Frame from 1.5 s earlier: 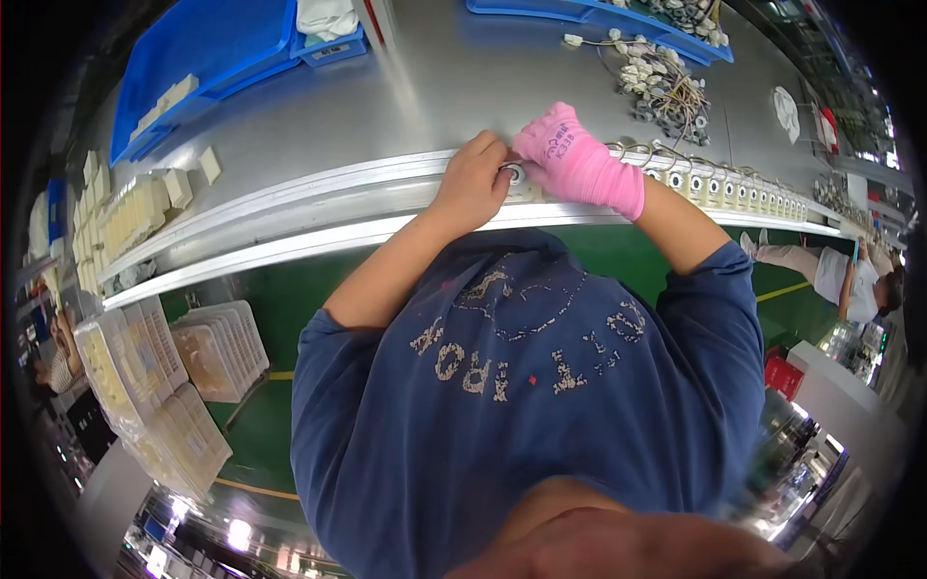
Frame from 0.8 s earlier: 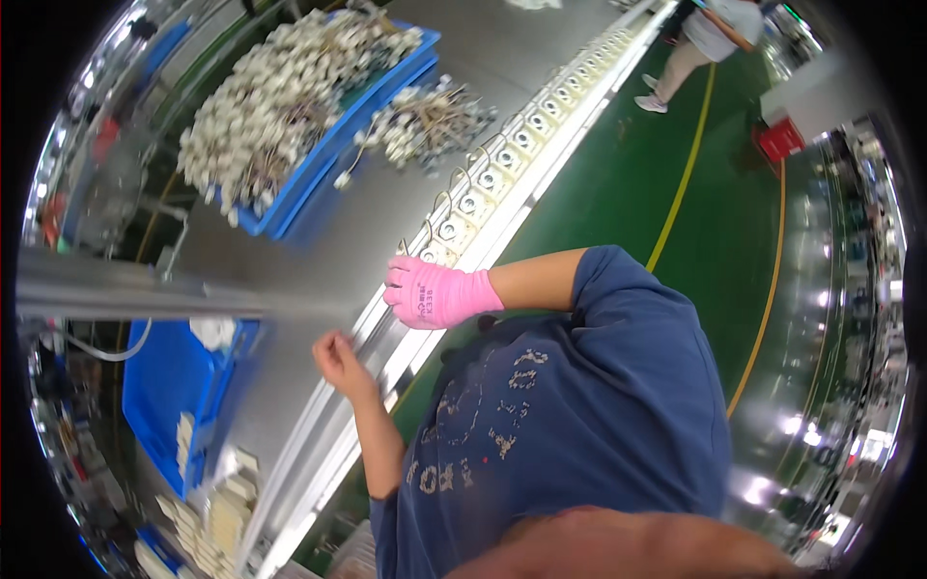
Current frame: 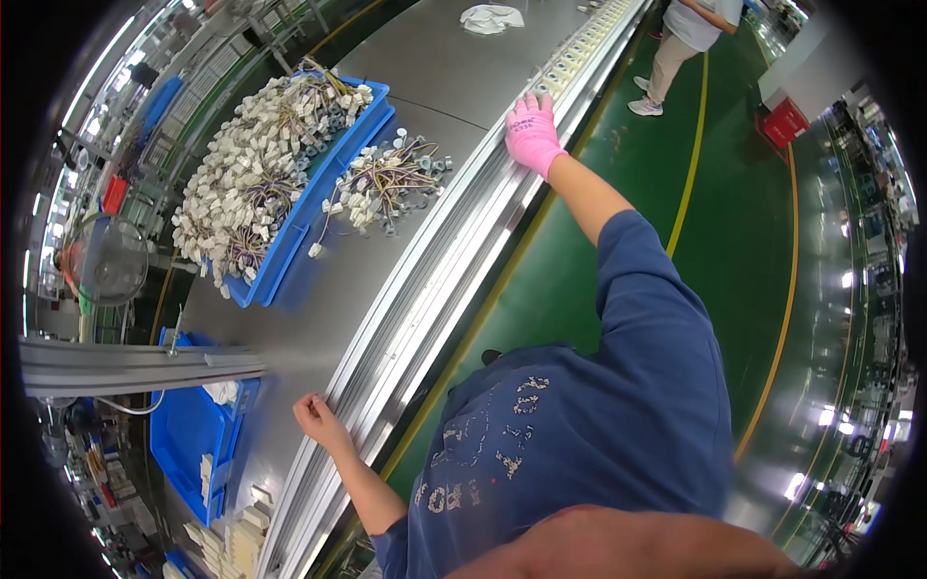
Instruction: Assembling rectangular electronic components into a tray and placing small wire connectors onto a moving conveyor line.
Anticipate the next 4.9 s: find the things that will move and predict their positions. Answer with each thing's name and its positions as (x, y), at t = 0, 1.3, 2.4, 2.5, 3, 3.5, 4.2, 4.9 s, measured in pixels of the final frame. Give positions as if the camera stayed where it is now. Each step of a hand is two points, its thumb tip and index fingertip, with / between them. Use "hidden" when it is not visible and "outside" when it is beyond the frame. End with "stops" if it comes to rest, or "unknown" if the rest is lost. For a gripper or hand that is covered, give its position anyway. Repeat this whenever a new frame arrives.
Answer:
cream plastic housing: hidden (243, 541) (243, 541) (241, 540) (235, 556) (227, 556) (229, 562) (243, 575)
cream plastic housing: hidden hidden hidden hidden hidden (234, 561) (234, 561) (253, 536)
cream plastic insert: hidden (257, 515) (263, 482) (265, 482) (253, 495) (238, 550) hidden hidden
left hand: (315, 400)/(315, 397) outside (238, 519)/(230, 512) (235, 520)/(228, 512) (237, 537)/(242, 535) (233, 545)/(233, 530) (238, 547)/(239, 533) (263, 527)/(266, 523)
right hand: (515, 132)/(520, 118) (258, 499)/(252, 487) (276, 484)/(264, 467) (278, 484)/(267, 466) (255, 493)/(256, 483) (241, 555)/(231, 543) (246, 562)/(235, 550) (260, 518)/(254, 506)

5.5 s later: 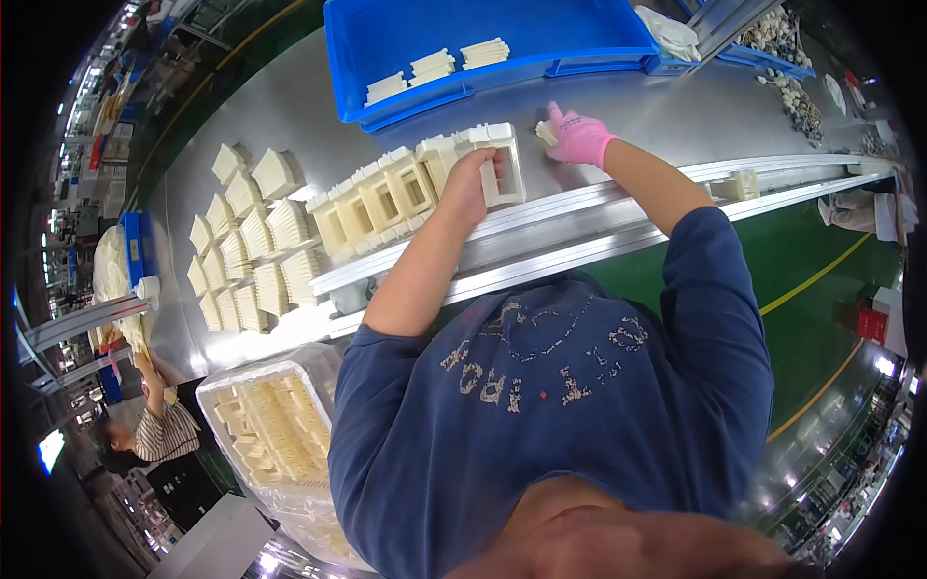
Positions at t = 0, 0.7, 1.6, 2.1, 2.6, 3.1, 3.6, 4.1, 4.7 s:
cream plastic housing: (498, 162) (512, 147) (537, 184) (739, 189) stops
cream plastic housing: hidden hidden (473, 162) (473, 162) (487, 162) (492, 145) (491, 144) (537, 232) (720, 193)
cream plastic insert: (547, 135) (517, 159) hidden hidden hidden hidden hidden hidden hidden
cream plastic insert: hidden hidden hidden (558, 141) (549, 137) (501, 161) (499, 160) hidden hidden
left hand: (489, 153)/(499, 154) (494, 145)/(515, 142) (538, 182)/(549, 182) (423, 151)/(426, 134) (481, 155)/(490, 158) (477, 146)/(494, 137) (478, 143)/(489, 130) (539, 211)/(550, 207) (461, 201)/(471, 198)
right hand: (561, 151)/(559, 118) (519, 164)/(521, 158) (546, 170)/(535, 123) (619, 152)/(620, 137) (564, 145)/(564, 128) (506, 169)/(513, 152) (506, 165)/(504, 125) (561, 223)/(542, 209) (556, 141)/(557, 127)

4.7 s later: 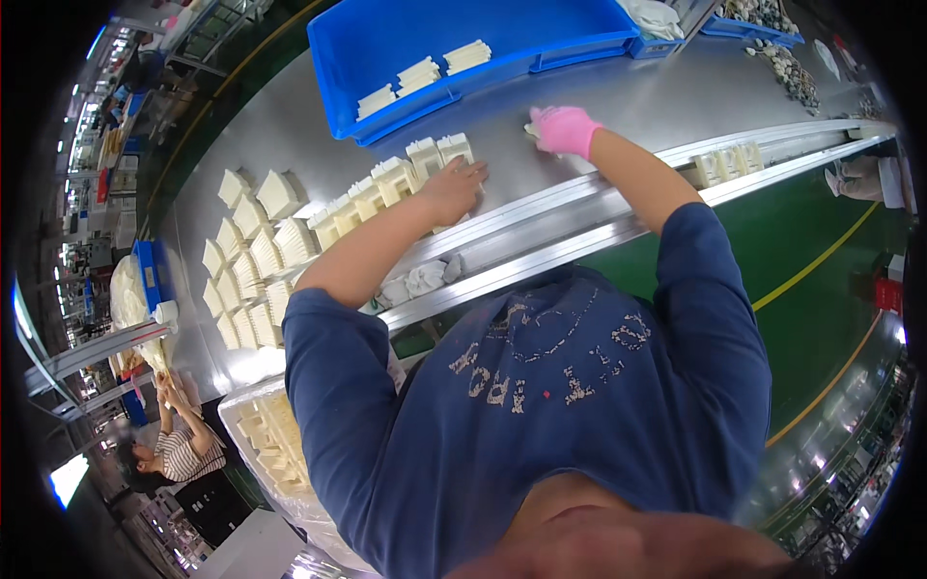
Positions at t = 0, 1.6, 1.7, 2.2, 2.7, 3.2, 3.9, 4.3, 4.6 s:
cream plastic housing: (459, 164) (499, 166) (523, 219) (686, 170) stops
cream plastic housing: hidden (456, 160) (456, 160) (478, 143) (469, 149) (476, 135) (537, 213) (675, 178) (675, 178)
cream plastic housing: hidden (423, 167) (423, 167) (423, 167) (423, 167) (423, 167) (423, 167) (434, 160) (444, 133)
cream plastic insert: hidden hidden (540, 128) (544, 136) (517, 133) (486, 151) hidden hidden hidden
left hand: (456, 207)/(466, 202) (505, 152)/(510, 145) (533, 198)/(540, 204) (459, 138)/(461, 119) (460, 142)/(465, 140) (463, 139)/(472, 120) (517, 191)/(523, 183) (425, 145)/(429, 135) (440, 104)/(443, 90)
right hand: (543, 136)/(543, 122) (517, 148)/(499, 116) (543, 206)/(532, 193) (557, 135)/(555, 120) (522, 130)/(529, 130) (499, 155)/(496, 117) (549, 201)/(522, 165) (561, 137)/(559, 122) (544, 147)/(543, 132)

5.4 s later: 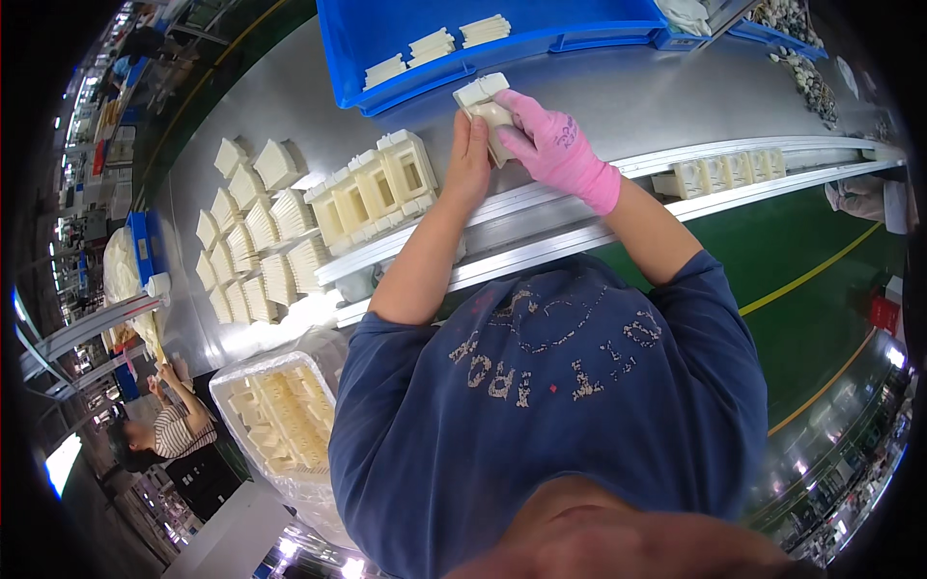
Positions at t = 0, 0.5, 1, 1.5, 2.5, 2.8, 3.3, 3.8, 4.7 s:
cream plastic housing: (485, 113) (462, 192) (652, 187) hidden hidden hidden hidden hidden hidden
cream plastic housing: (410, 165) (410, 165) (410, 165) (410, 165) (410, 165) (413, 169) (467, 132) (508, 124) (516, 142)
stack of cream plastic inserts: (307, 263) (307, 263) (307, 263) (316, 264) (547, 124) stops
left hand: (477, 116)/(487, 99) (529, 161)/(540, 161) (286, 277)/(280, 236) (342, 288)/(303, 248) (506, 141)/(509, 115) (391, 151)/(391, 131) (460, 116)/(469, 116) (503, 122)/(510, 120) (525, 140)/(536, 133)
right hand: (504, 133)/(500, 96) (532, 154)/(503, 99) (681, 179)/(667, 138) (669, 136)/(659, 106) (546, 118)/(549, 94) (582, 109)/(586, 87) (594, 116)/(597, 96) (539, 135)/(544, 141) (540, 135)/(524, 84)

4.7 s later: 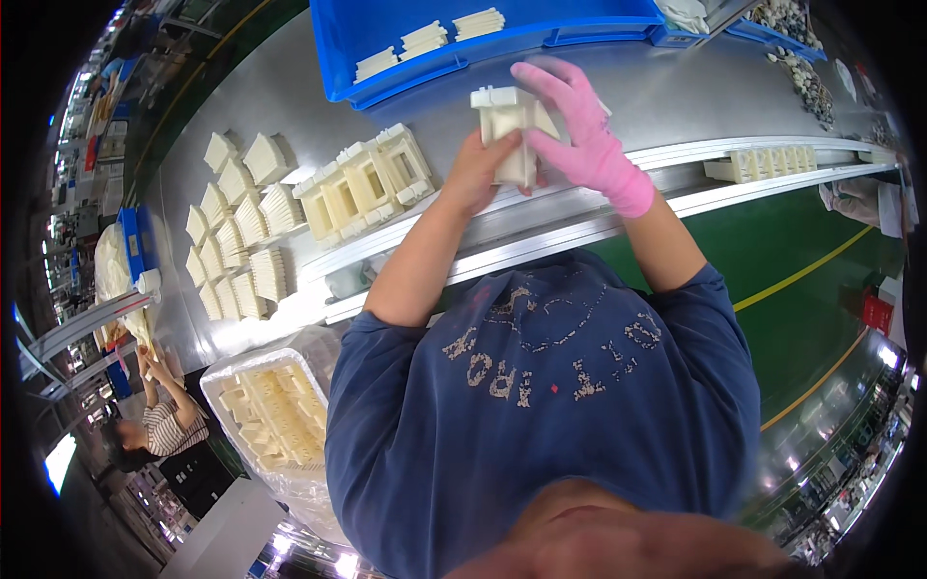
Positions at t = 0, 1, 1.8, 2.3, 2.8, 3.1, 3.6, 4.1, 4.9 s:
cream plastic housing: (507, 136) (721, 171) (721, 171) (721, 171) hidden hidden hidden hidden hidden
cream plastic housing: (407, 162) (459, 118) (492, 118) (551, 196) (700, 172) (700, 172) (700, 172) (700, 172) hidden
cream plastic housing: hidden (406, 151) (406, 151) (406, 151) (436, 119) (444, 108) (491, 111) (496, 128) hidden
cream plastic housing: hidden hidden hidden hidden hidden (376, 174) (376, 174) (376, 174) (392, 135)
left hand: (516, 134)/(528, 127) (451, 106)/(461, 104) (482, 119)/(495, 106) (523, 170)/(534, 168) (420, 104)/(424, 95) (436, 90)/(448, 96) (478, 115)/(491, 100) (496, 123)/(504, 112) (371, 125)/(371, 105)
right hand: (532, 129)/(517, 77) (583, 97)/(593, 81) (507, 141)/(501, 103) (556, 189)/(531, 146) (589, 104)/(590, 83) (586, 111)/(593, 86) (503, 135)/(506, 99) (515, 152)/(495, 112) (649, 115)/(637, 84)

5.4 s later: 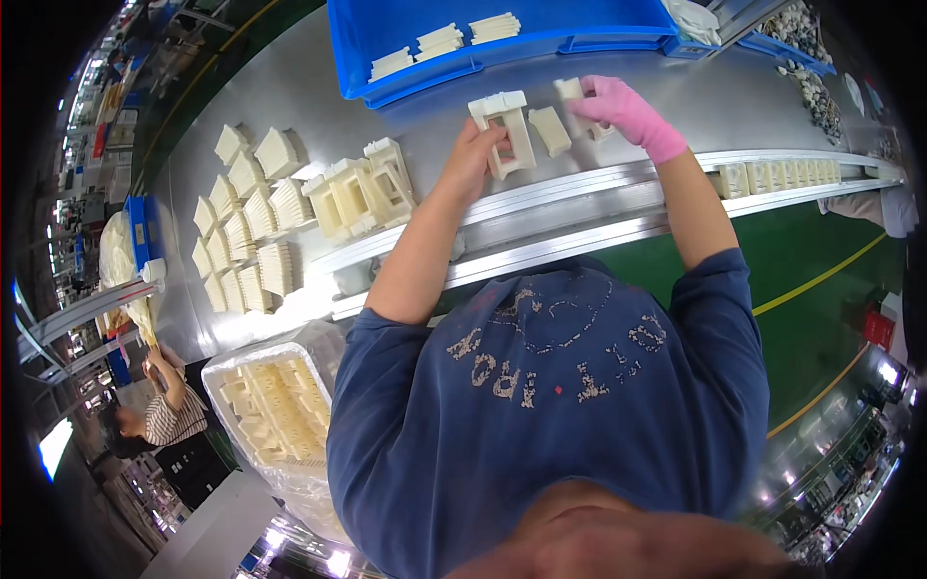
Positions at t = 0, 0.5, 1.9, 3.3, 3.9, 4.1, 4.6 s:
cream plastic housing: (504, 133) (506, 113) hidden hidden hidden hidden hidden
cream plastic housing: (390, 174) (390, 174) (477, 163) (513, 140) (694, 187) hidden hidden
cream plastic housing: hidden hidden (398, 155) (398, 155) (395, 164) (403, 148) (502, 132)
stack of cream plastic inserts: (594, 122) (594, 122) (594, 122) (594, 122) (594, 122) (594, 122) (586, 104)
left hand: (498, 124)/(502, 117) (489, 119)/(501, 99) (464, 164)/(463, 162) (517, 139)/(522, 128) (376, 145)/(368, 131) (398, 131)/(403, 118) (495, 118)/(502, 124)
right hand: (578, 100)/(585, 100) (519, 138)/(527, 98) (616, 114)/(616, 94) (534, 145)/(515, 110) (694, 182)/(691, 153) (698, 149)/(692, 118) (584, 103)/(592, 96)

